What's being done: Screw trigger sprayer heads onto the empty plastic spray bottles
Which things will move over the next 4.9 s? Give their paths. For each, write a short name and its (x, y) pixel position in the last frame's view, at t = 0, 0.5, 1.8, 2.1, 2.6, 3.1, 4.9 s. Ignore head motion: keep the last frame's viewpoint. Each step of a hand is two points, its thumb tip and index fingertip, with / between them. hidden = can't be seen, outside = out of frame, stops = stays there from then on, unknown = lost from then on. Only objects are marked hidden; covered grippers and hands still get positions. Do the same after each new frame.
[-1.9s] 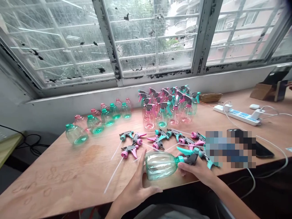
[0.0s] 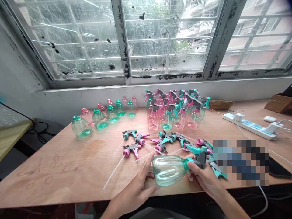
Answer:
left hand: (157, 190)/(151, 153) (158, 192)/(151, 153) (158, 188)/(151, 152) (159, 189)/(150, 152) (160, 188)/(150, 152) (158, 187)/(150, 152) (154, 155)/(156, 147)
right hand: (187, 162)/(188, 165) (185, 164)/(185, 164) (185, 165)/(185, 167) (184, 166)/(185, 168) (184, 166)/(185, 170) (183, 167)/(187, 175) unknown

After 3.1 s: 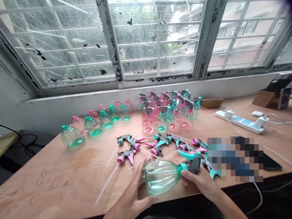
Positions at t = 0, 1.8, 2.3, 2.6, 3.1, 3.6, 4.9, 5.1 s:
left hand: (155, 196)/(145, 158) (150, 160)/(152, 151) (150, 159)/(153, 150) (147, 163)/(149, 152) (152, 187)/(146, 155) (158, 202)/(147, 158) (156, 200)/(144, 157) (155, 199)/(144, 159)

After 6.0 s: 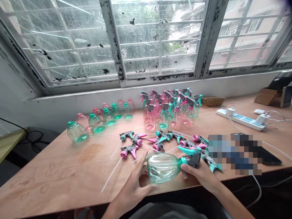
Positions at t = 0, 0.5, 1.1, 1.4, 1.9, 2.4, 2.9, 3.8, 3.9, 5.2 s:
left hand: (157, 184)/(147, 151) (156, 188)/(147, 152) (159, 193)/(146, 151) (157, 188)/(147, 152) (157, 187)/(147, 151) (158, 188)/(148, 153) (157, 187)/(146, 151) (157, 187)/(148, 152) (158, 189)/(146, 151) (157, 186)/(148, 151)

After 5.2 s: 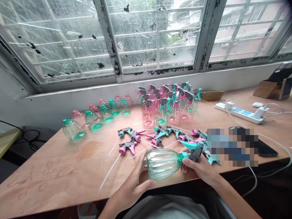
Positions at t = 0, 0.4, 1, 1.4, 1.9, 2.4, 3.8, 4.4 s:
right hand: (182, 159)/(182, 165) (183, 159)/(185, 168) (182, 161)/(184, 169) (181, 161)/(185, 172) (181, 161)/(182, 166) (181, 159)/(184, 167) (183, 158)/(184, 162) (182, 158)/(184, 161)

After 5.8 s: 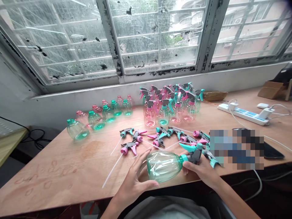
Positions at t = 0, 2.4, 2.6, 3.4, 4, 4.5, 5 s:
green spray bottle with teal and gray trigger head: (170, 165) (212, 113) (210, 112) (202, 109) stops
left hand: (159, 184)/(152, 150) (162, 188)/(158, 157) (161, 188)/(158, 157) (161, 188)/(161, 160) (162, 190)/(162, 161) (155, 183)/(159, 165) (84, 117)/(68, 109)
right hand: (181, 162)/(186, 173) (212, 106)/(220, 109) unknown

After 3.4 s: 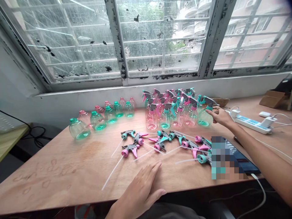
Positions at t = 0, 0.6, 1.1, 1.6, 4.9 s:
green plastic bottle: (98, 122) (98, 122) (98, 122) (98, 122) (160, 187)
left hand: (162, 193)/(162, 165) (163, 195)/(163, 166) (156, 187)/(162, 169) (88, 116)/(73, 108) (160, 215)/(153, 168)
right hand: (206, 111)/(211, 111) (204, 117)/(210, 117) (225, 114)/(221, 117) unknown

